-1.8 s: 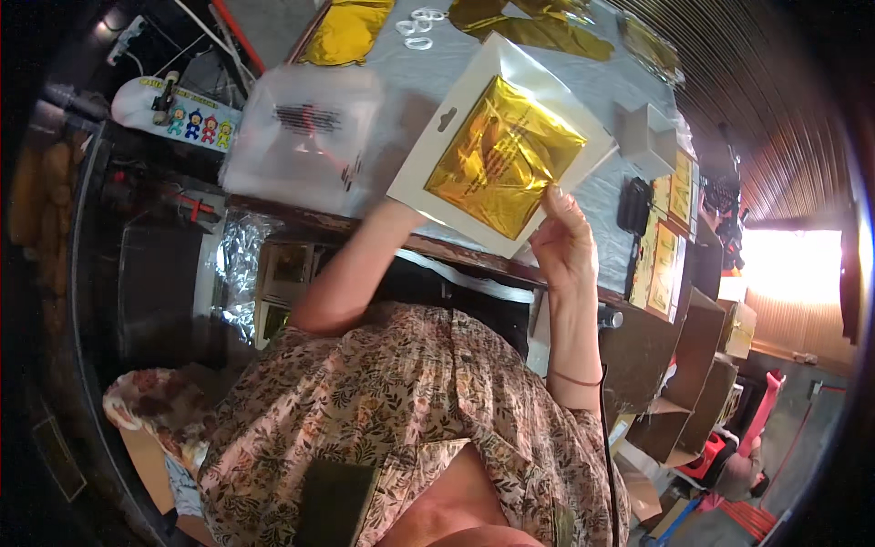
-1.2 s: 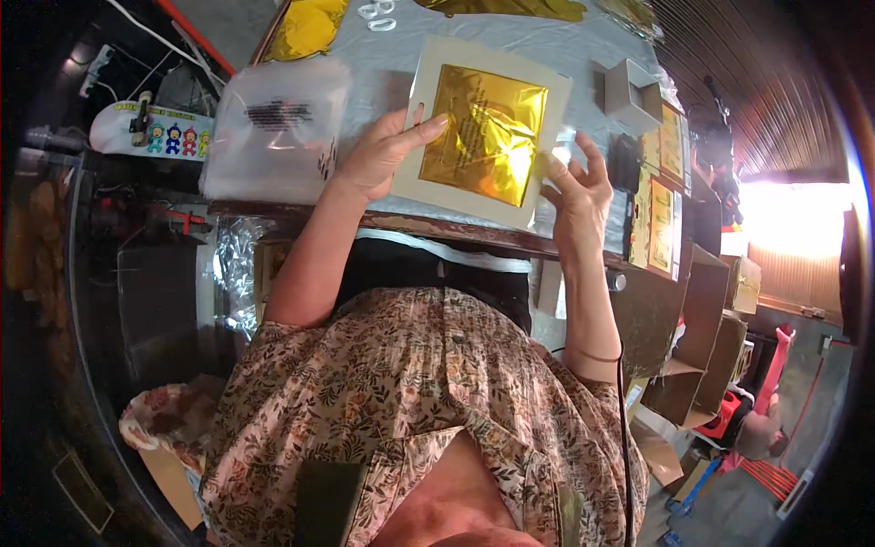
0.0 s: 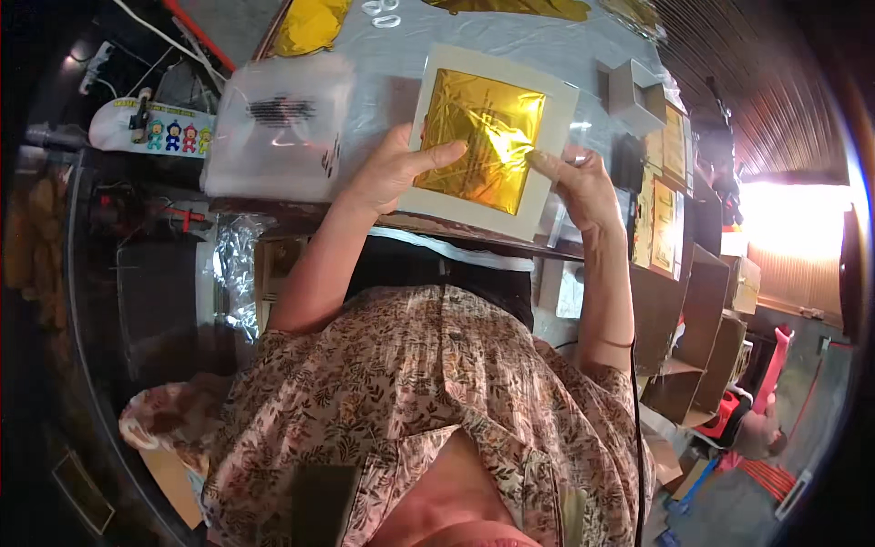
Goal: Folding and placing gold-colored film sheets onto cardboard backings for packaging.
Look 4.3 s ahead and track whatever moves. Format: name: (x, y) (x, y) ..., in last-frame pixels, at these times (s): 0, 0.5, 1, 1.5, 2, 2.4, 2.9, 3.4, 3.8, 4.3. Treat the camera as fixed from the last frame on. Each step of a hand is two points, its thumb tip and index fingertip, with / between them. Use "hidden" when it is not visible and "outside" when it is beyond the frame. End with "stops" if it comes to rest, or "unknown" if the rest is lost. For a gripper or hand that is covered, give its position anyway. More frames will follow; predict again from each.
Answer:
gold foil sheet on cardboard in clear bag: (481, 141) (479, 135) (482, 134) (481, 158) (494, 142) (491, 151) (497, 160) (494, 151) (488, 154) (481, 161)
left hand: (462, 147)/(474, 131) (460, 144)/(468, 130) (454, 142)/(462, 122) (472, 83)/(485, 85) (429, 73)/(449, 74) (456, 96)/(460, 88) (461, 98)/(469, 87) (446, 79)/(465, 82) (445, 92)/(430, 71) (469, 187)/(482, 119)
right hand: (535, 162)/(532, 152) (526, 180)/(522, 168) (542, 170)/(535, 155) (552, 157)/(548, 150) (578, 110)/(566, 115) (559, 122)/(552, 121) (565, 128)/(560, 123) (557, 119)/(549, 126) (553, 126)/(570, 114) (479, 170)/(513, 122)

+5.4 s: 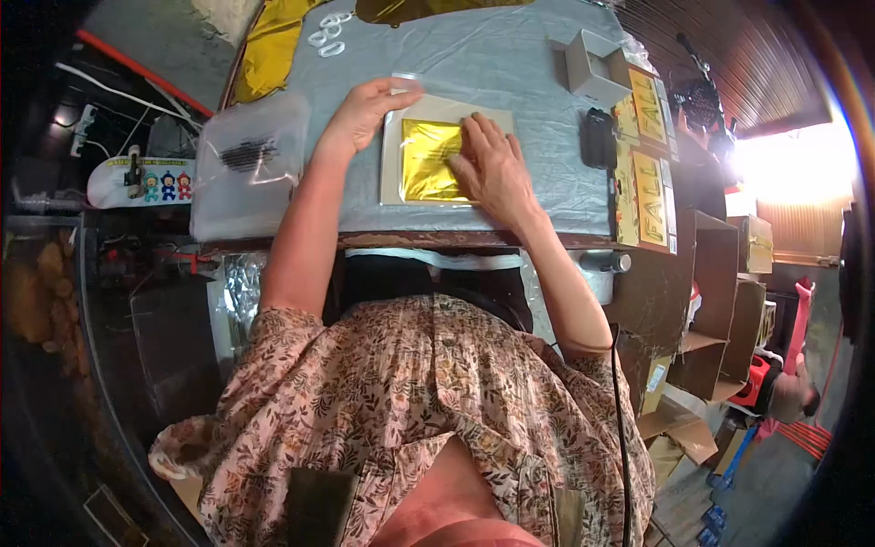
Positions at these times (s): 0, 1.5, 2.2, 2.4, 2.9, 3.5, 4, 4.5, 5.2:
gold foil sheet on cardboard in clear bag: (443, 155) (456, 129) (448, 142) stops
left hand: (416, 95)/(420, 87) (394, 69)/(414, 66) (386, 72)/(387, 54) (412, 99)/(419, 93) (414, 113)/(422, 107) (399, 104)/(401, 99) (408, 94)/(398, 75) (404, 90)/(396, 86) (403, 91)/(397, 89)
right hand: (450, 158)/(472, 116) (701, 119)/(698, 102) (668, 340)/(671, 329) (670, 345)/(662, 341) (706, 244)/(705, 233) (492, 108)/(493, 105) (495, 116)/(496, 109) (500, 118)/(483, 108) (493, 97)/(491, 65)

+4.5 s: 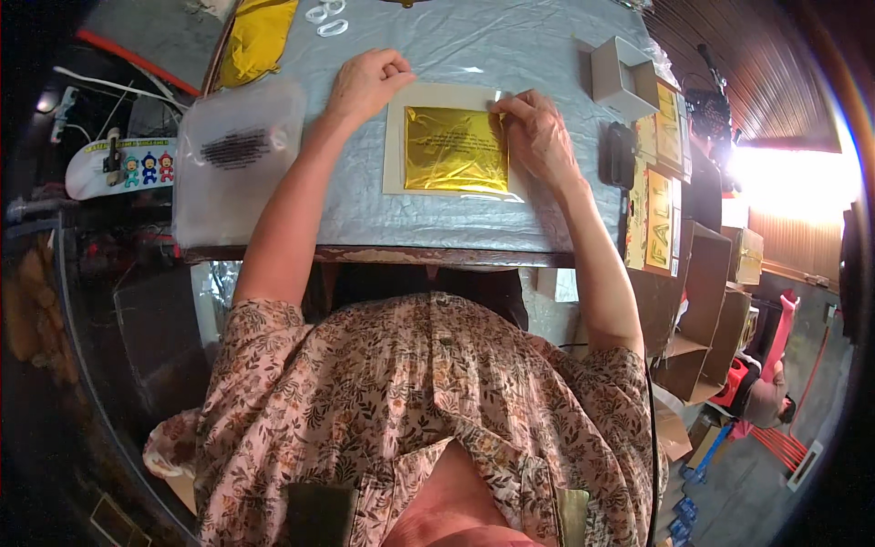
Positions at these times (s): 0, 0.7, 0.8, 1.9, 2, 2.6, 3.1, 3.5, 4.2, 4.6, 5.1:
gold foil sheet on cardboard in clear bag: (455, 144) (457, 145) (458, 146) (456, 150) (456, 150) (454, 148) (455, 149) (455, 152) (462, 149) (459, 148) (438, 166)
left hand: (410, 78)/(401, 73) (410, 81)/(403, 77) (408, 80)/(403, 76) (394, 100)/(416, 90) (385, 106)/(414, 92) (379, 117)/(414, 90) (366, 115)/(404, 87) (363, 112)/(395, 86) (427, 138)/(399, 75) (423, 139)/(396, 72) (447, 98)/(431, 83)
right hand: (515, 120)/(498, 107) (508, 94)/(509, 59) (508, 94)/(507, 61) (512, 111)/(504, 97) (513, 118)/(501, 98) (413, 131)/(431, 88) (491, 132)/(503, 93) (491, 141)/(512, 101) (506, 132)/(516, 102) (477, 92)/(486, 84) (472, 92)/(458, 82)

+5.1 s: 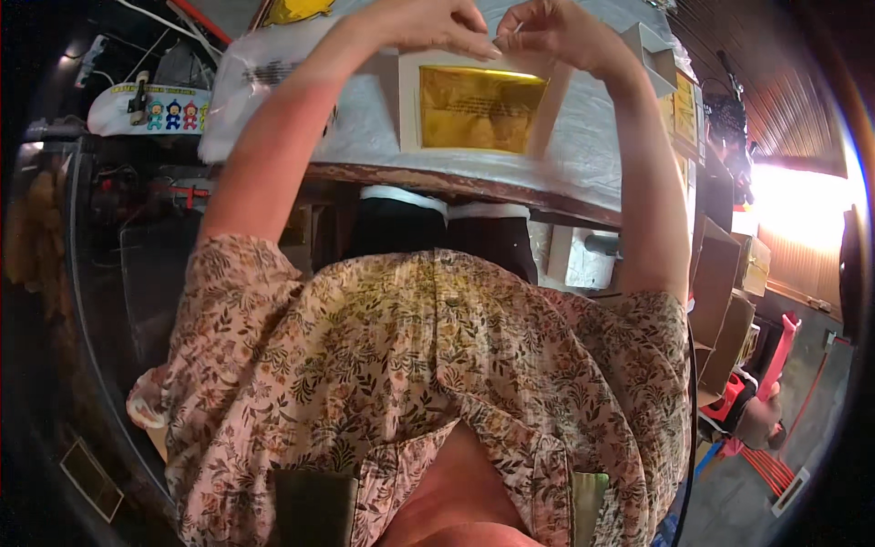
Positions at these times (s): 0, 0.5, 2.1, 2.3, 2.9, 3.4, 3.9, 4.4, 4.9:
gold foil sheet on cardboard in clear bag: (479, 105) (482, 95) (509, 65) (503, 63) (481, 61) (499, 74) (490, 81) (459, 90) (428, 118)
left hand: (497, 39)/(481, 30) (463, 28)/(439, 36) (401, 68)/(431, 63) (402, 75)/(428, 71) (437, 74)/(442, 45) (475, 98)/(473, 67) (443, 95)/(445, 69) (360, 82)/(378, 58) (308, 141)/(344, 85)
right hand: (516, 45)/(503, 37) (571, 57)/(567, 63) (585, 102)/(572, 88) (576, 104)/(566, 90) (587, 113)/(572, 99) (533, 97)/(539, 70) (522, 100)/(530, 76) (546, 112)/(533, 97) (519, 114)/(507, 117)

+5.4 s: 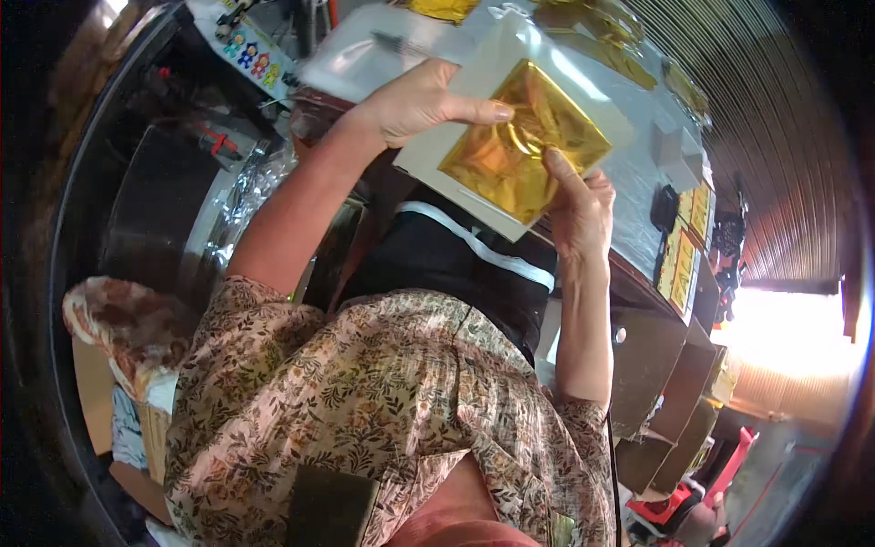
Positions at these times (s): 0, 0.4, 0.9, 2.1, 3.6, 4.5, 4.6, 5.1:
gold foil sheet on cardboard in clear bag: (521, 139) (509, 133) (478, 142) (237, 186) (282, 236) (285, 221) (292, 224) (286, 216)
left hand: (506, 118)/(509, 102) (429, 144)/(436, 142) (384, 197)/(384, 196) (211, 233)/(216, 225) (272, 276)/(277, 272) (263, 271)/(261, 256) (260, 265)/(259, 248) (280, 260)/(277, 248)
right hand: (556, 154)/(550, 144) (549, 147)/(545, 139) (520, 153)/(516, 139) (626, 195)/(621, 187) (643, 195)/(631, 191) (638, 193)/(630, 187) (628, 185)/(627, 178) (583, 180)/(582, 167)

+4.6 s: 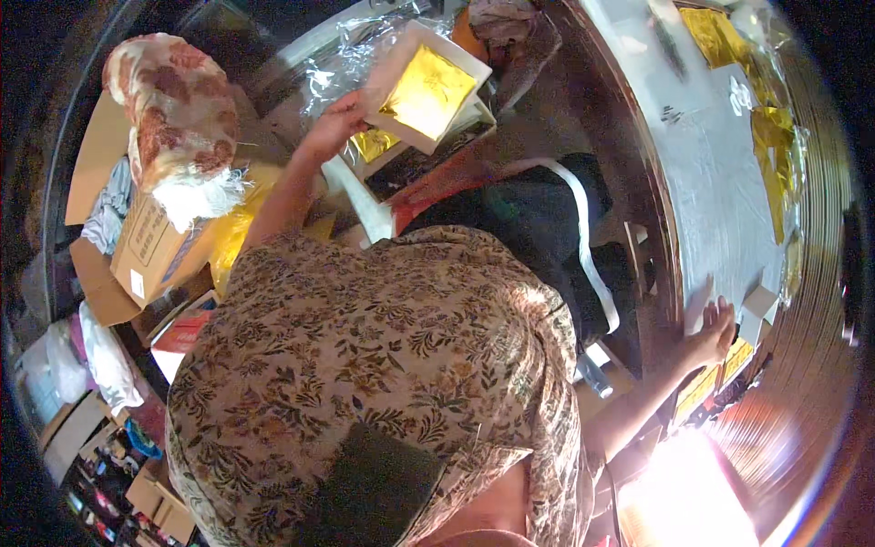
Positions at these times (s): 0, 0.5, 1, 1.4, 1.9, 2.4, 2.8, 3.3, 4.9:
gold foil sheet on cardboard in clear bag: (425, 90) (424, 79) (437, 93) (461, 100) hidden hidden hidden hidden hidden
left hand: (367, 108)/(375, 91) (390, 115)/(393, 102) (430, 124)/(425, 123) (465, 135)/(461, 128) (553, 170)/(560, 167) (545, 164)/(560, 156) (547, 178)/(557, 168) (797, 404)/(799, 414) unknown
right hand: (725, 305)/(726, 298) (717, 283)/(720, 270) (704, 328)/(707, 318) (657, 374)/(654, 367) (618, 412)/(638, 389) outside outside unknown

